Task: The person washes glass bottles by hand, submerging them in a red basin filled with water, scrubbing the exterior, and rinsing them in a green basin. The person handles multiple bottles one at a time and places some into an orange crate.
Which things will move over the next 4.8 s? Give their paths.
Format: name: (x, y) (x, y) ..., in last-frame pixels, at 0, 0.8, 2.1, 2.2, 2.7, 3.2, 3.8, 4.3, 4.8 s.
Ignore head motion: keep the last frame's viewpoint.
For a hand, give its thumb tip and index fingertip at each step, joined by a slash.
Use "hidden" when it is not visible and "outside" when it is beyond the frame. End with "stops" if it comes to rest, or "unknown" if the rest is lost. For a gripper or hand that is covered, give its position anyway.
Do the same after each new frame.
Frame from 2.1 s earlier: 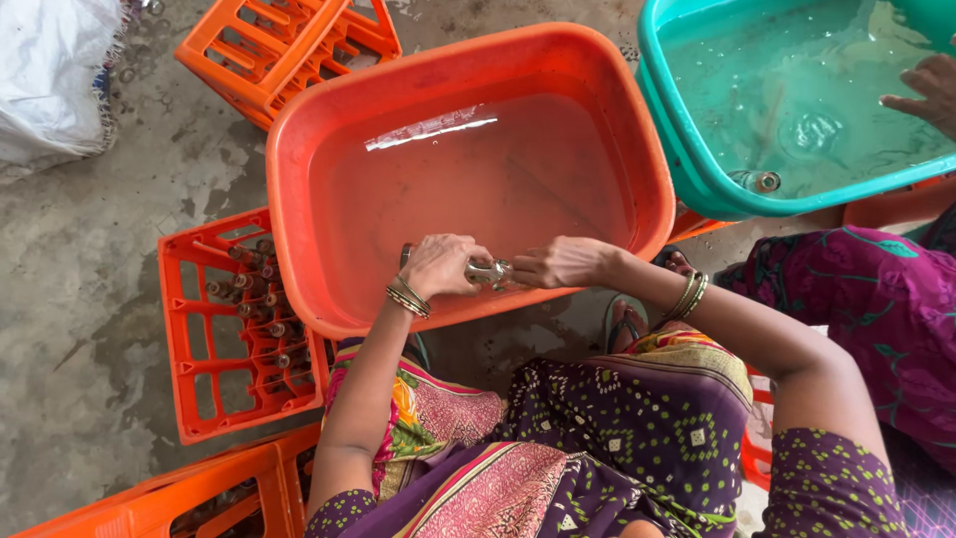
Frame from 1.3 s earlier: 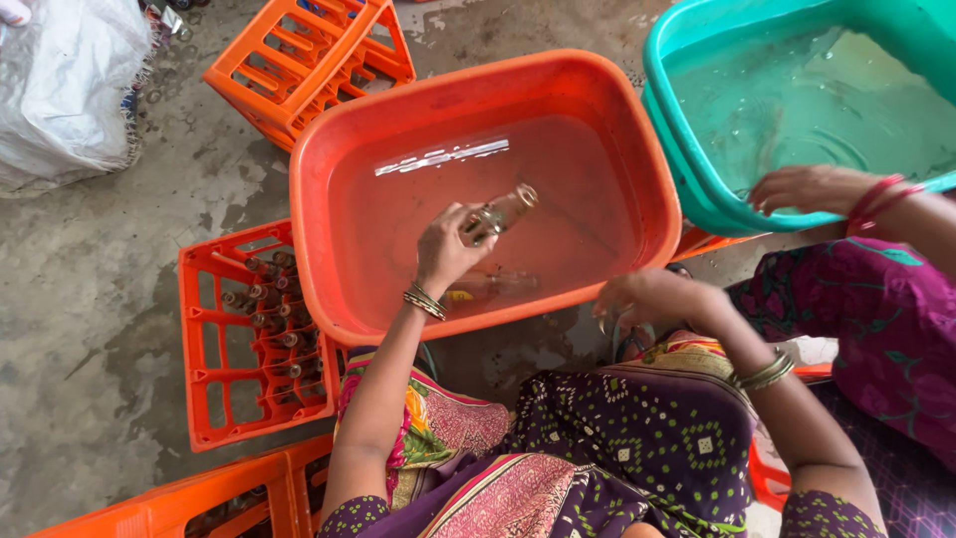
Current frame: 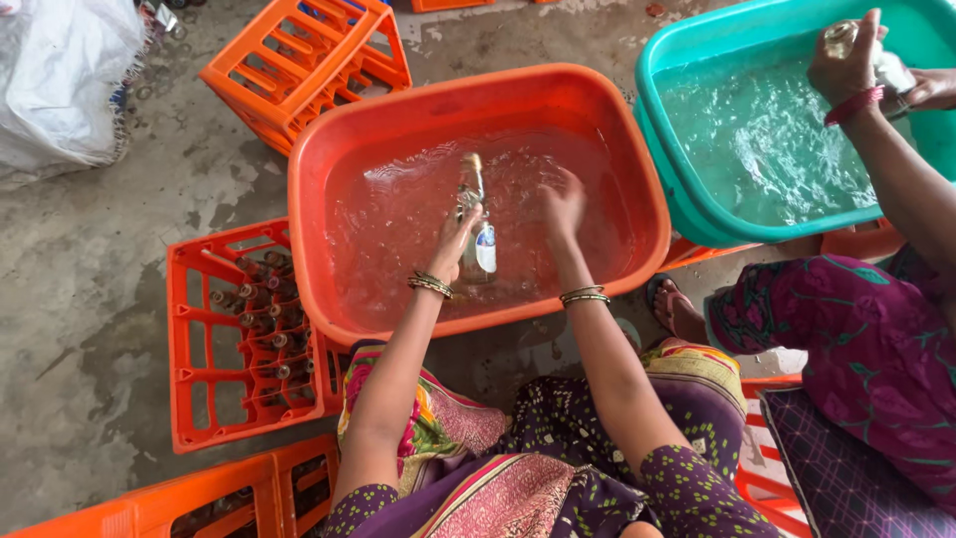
clear glass bottle with blue and white label: (475, 224) (484, 220) (513, 254) (514, 251) (514, 252) (510, 255) (506, 257) (503, 262) (502, 273)
left hand: (477, 212)/(474, 207) (498, 228)/(480, 201) (526, 254)/(522, 223) (525, 254)/(521, 223) (524, 254)/(520, 223) (524, 251)/(528, 241) (511, 234)/(521, 245) (506, 232)/(519, 256) (502, 224)/(525, 270)
right hand: (549, 192)/(555, 172) (519, 193)/(501, 170) (543, 216)/(525, 191) (540, 215)/(525, 190) (538, 215)/(525, 191) (546, 208)/(528, 190) (547, 209)/(531, 187) (546, 209)/(530, 191) (551, 222)/(530, 207)

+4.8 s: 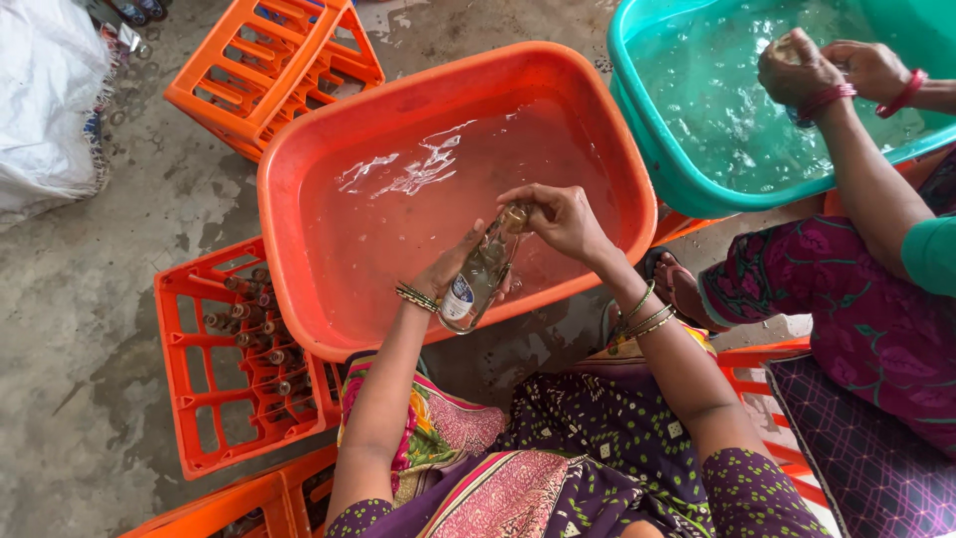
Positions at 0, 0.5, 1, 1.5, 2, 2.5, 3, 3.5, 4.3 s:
clear glass bottle with blue and white label: (484, 269) (466, 227) (453, 226) (487, 188) (735, 96) (774, 115) (795, 114) (803, 115) (729, 144)
clear glass bottle with yellow label: hidden hidden hidden hidden hidden hidden (459, 249) (429, 235) (442, 216)
left hand: (478, 219)/(509, 262) (453, 203)/(464, 209) (428, 202)/(442, 208) (442, 188)/(466, 192) (464, 307)/(460, 272) (452, 313)/(443, 288) (455, 267)/(435, 250) (452, 257)/(440, 232) (454, 231)/(451, 229)
right hand: (528, 210)/(505, 197) (532, 185)/(529, 196) (528, 197)/(532, 195) (491, 217)/(502, 174) (755, 110)/(708, 111) (796, 121)/(748, 115) (827, 121)/(769, 116) (835, 118)/(787, 111) (644, 152)/(636, 129)

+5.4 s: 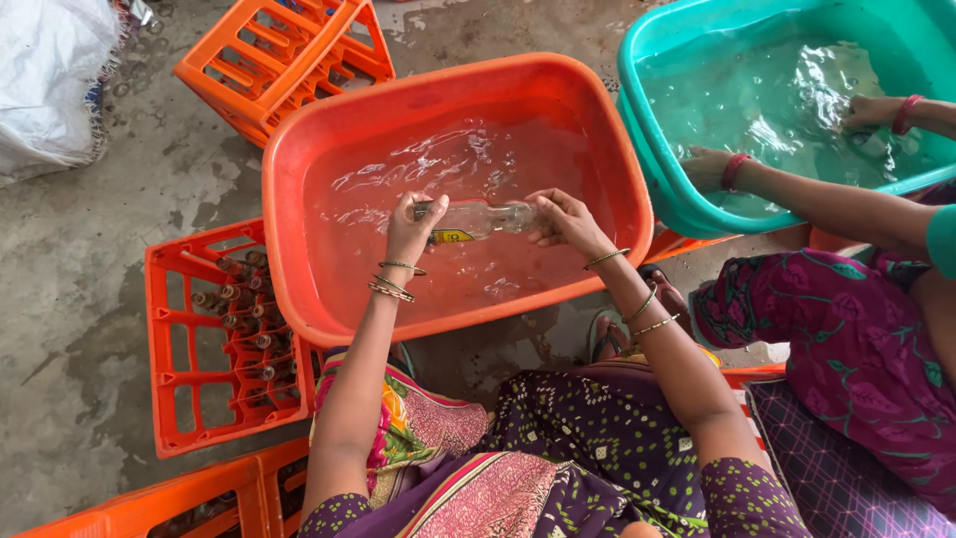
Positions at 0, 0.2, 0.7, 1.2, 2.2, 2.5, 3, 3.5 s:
clear glass bottle with yellow label: (472, 221) (473, 221) (466, 220) (466, 223) (493, 183) (502, 170) (519, 159) (538, 149)
left hand: (443, 199)/(434, 208) (438, 195)/(432, 208) (442, 193)/(430, 204) (447, 194)/(432, 204) (409, 187)/(438, 165) (417, 189)/(448, 173) (410, 188)/(435, 183) (415, 190)/(436, 186)
right hand: (541, 198)/(530, 200) (536, 207)/(530, 201) (522, 238)/(528, 209) (529, 239)/(534, 219) (517, 230)/(532, 185) (512, 219)/(526, 187) (519, 209)/(531, 171) (522, 205)/(536, 187)

